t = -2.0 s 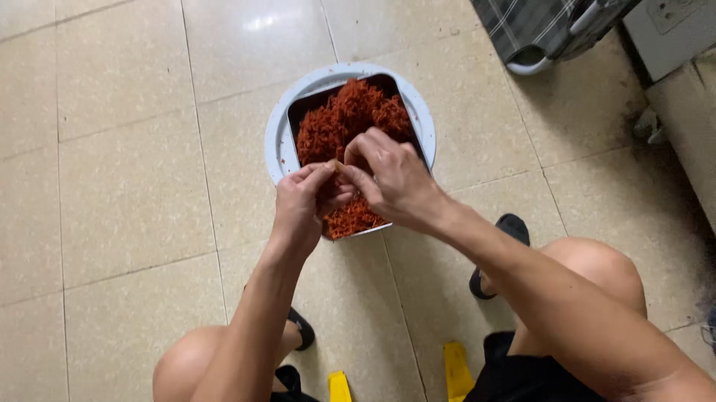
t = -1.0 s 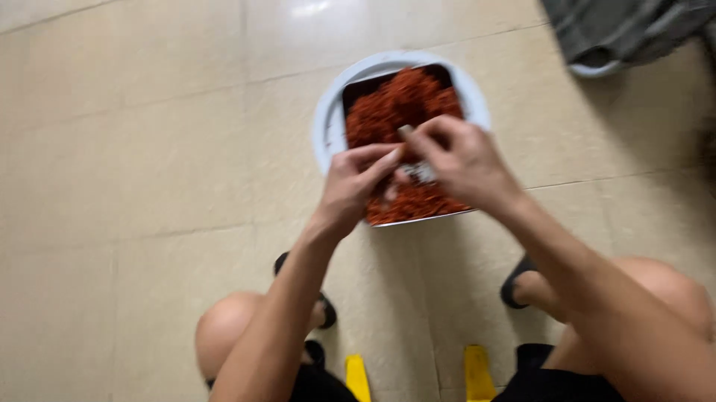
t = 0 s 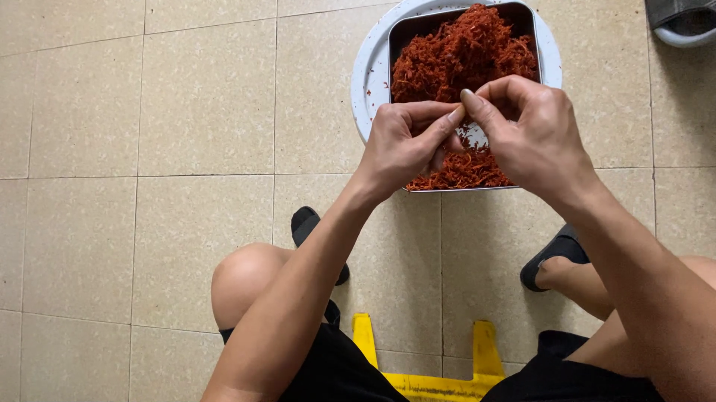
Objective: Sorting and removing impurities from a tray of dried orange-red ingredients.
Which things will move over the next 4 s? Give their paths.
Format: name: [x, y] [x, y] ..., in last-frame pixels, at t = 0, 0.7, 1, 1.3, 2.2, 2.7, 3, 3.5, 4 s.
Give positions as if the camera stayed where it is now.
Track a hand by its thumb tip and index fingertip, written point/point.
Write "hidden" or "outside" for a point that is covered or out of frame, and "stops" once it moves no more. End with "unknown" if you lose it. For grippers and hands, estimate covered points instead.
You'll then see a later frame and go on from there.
small clump of dried orange-red shreds: [462, 107] [461, 93] [464, 96] [458, 97] [462, 95] [461, 100] [457, 101] [457, 100] [461, 124]
left hand: [455, 114]/[468, 110] [446, 101]/[456, 95] [453, 103]/[463, 99] [454, 106]/[463, 101] [454, 100]/[460, 96] [461, 105]/[467, 103] [455, 106]/[459, 99] [447, 106]/[453, 100] [454, 123]/[451, 127]
right hand: [467, 100]/[474, 103] [486, 94]/[485, 87] [475, 98]/[475, 96] [468, 101]/[473, 101] [479, 80]/[472, 90] [470, 92]/[467, 106] [464, 96]/[474, 102] [478, 109]/[481, 96] [488, 128]/[486, 117]

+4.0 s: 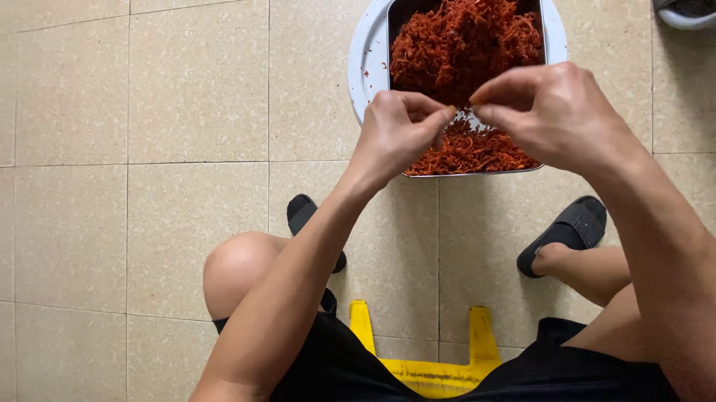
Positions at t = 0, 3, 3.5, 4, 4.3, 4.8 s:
small clump of dried orange-red shreds: [456, 109] [452, 121] [437, 104] [431, 130] [443, 121] [455, 75]
left hand: [449, 108]/[446, 113] [463, 88]/[477, 101] [442, 75]/[458, 81] [434, 108]/[450, 116] [435, 111]/[446, 119] [443, 75]/[457, 77]

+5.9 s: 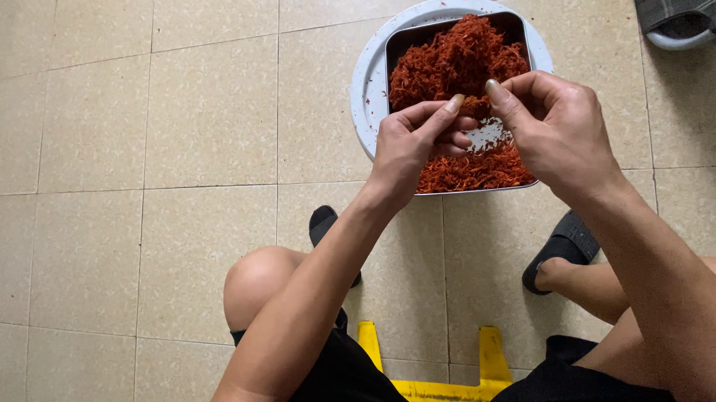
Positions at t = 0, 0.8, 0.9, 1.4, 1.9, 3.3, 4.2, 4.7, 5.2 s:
small clump of dried orange-red shreds: [470, 105] [456, 101] [444, 94] [457, 102] [450, 102] [465, 107] [463, 106] [498, 91] [481, 102]
left hand: [453, 103]/[465, 108] [438, 95]/[447, 101] [430, 92]/[439, 99] [444, 98]/[450, 113] [441, 95]/[447, 113] [457, 99]/[461, 121] [458, 102]/[465, 128] [446, 100]/[443, 139] [469, 122]/[477, 106]
right hand: [495, 92]/[491, 105] [493, 100]/[491, 106] [501, 92]/[497, 102] [508, 100]/[497, 111] [493, 108]/[493, 119] [477, 105]/[478, 113] [474, 105]/[474, 98] [508, 74]/[500, 90] [490, 88]/[483, 102]

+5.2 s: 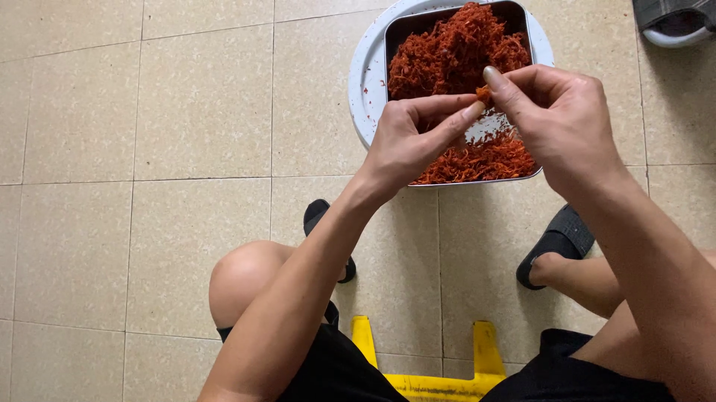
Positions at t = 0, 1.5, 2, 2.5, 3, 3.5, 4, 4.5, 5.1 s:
small clump of dried orange-red shreds: [483, 95] [459, 92] [472, 98] [480, 100] [477, 98] [465, 100] [463, 116] [456, 125] [458, 124]
left hand: [471, 115]/[479, 99] [448, 96]/[452, 86] [458, 106]/[463, 95] [463, 118]/[457, 122] [461, 111]/[466, 101] [457, 104]/[464, 99] [455, 123]/[459, 116] [455, 128]/[454, 126] [456, 133]/[460, 129]
right hand: [494, 81]/[486, 95] [504, 87]/[491, 99] [483, 96]/[480, 98] [492, 84]/[489, 88] [485, 86]/[479, 90] [482, 95]/[478, 89] [476, 117]/[470, 118] [461, 119]/[459, 130] [467, 120]/[459, 126]

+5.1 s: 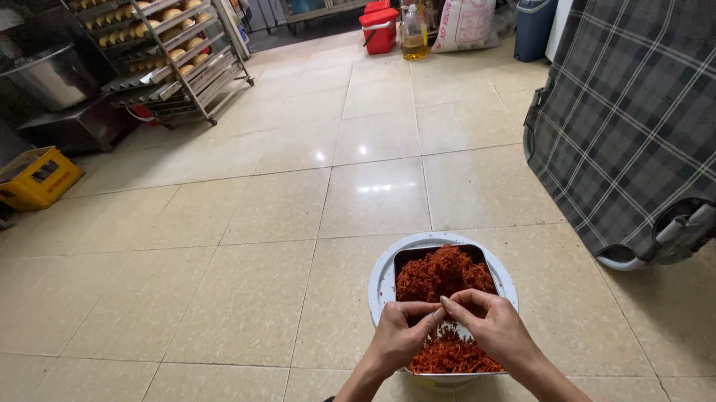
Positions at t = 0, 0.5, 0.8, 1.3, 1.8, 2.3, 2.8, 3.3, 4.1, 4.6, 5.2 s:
small clump of dried orange-red shreds: [443, 306] [438, 287] [434, 285] [439, 290] [441, 293] [440, 290] [441, 291] [440, 303] [433, 317] [451, 299] [453, 295]
left hand: [440, 313]/[445, 310] [432, 293]/[435, 288] [429, 287]/[430, 281] [437, 291]/[441, 291] [440, 300]/[445, 297] [432, 292]/[436, 289] [437, 295]/[442, 289] [435, 299]/[434, 304] [420, 279]/[452, 293] [441, 300]/[454, 295] [442, 297]/[452, 295]
right hand: [448, 303]/[446, 307] [445, 290]/[443, 292] [464, 283]/[459, 286] [446, 291]/[448, 289] [442, 291]/[449, 291] [446, 284]/[450, 292] [443, 290]/[451, 291] [462, 314]/[462, 295] [444, 316]/[449, 303] [467, 282]/[470, 285] [457, 285]/[463, 287]

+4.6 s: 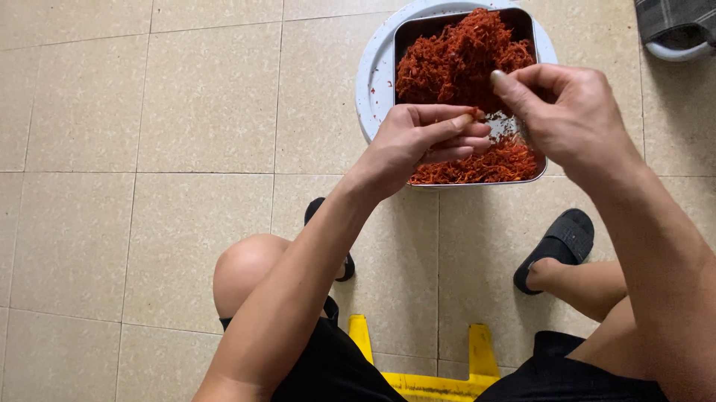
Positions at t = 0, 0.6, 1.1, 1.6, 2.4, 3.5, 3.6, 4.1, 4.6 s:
small clump of dried orange-red shreds: [474, 115] [479, 109] [463, 104] [469, 105] [463, 105] [456, 101] [458, 107] [452, 134] [436, 140]
left hand: [462, 116]/[477, 111] [465, 112]/[475, 110] [457, 104]/[470, 105] [460, 108]/[474, 105] [452, 107]/[462, 106] [444, 101]/[452, 102] [450, 105]/[460, 105] [455, 131]/[457, 129] [453, 113]/[474, 110]
right hand: [503, 91]/[501, 97] [490, 95]/[493, 99] [491, 89]/[491, 102] [479, 99]/[483, 96] [500, 92]/[503, 83] [481, 106]/[482, 119] [493, 103]/[493, 109] [493, 129]/[489, 117] [472, 119]/[483, 119]

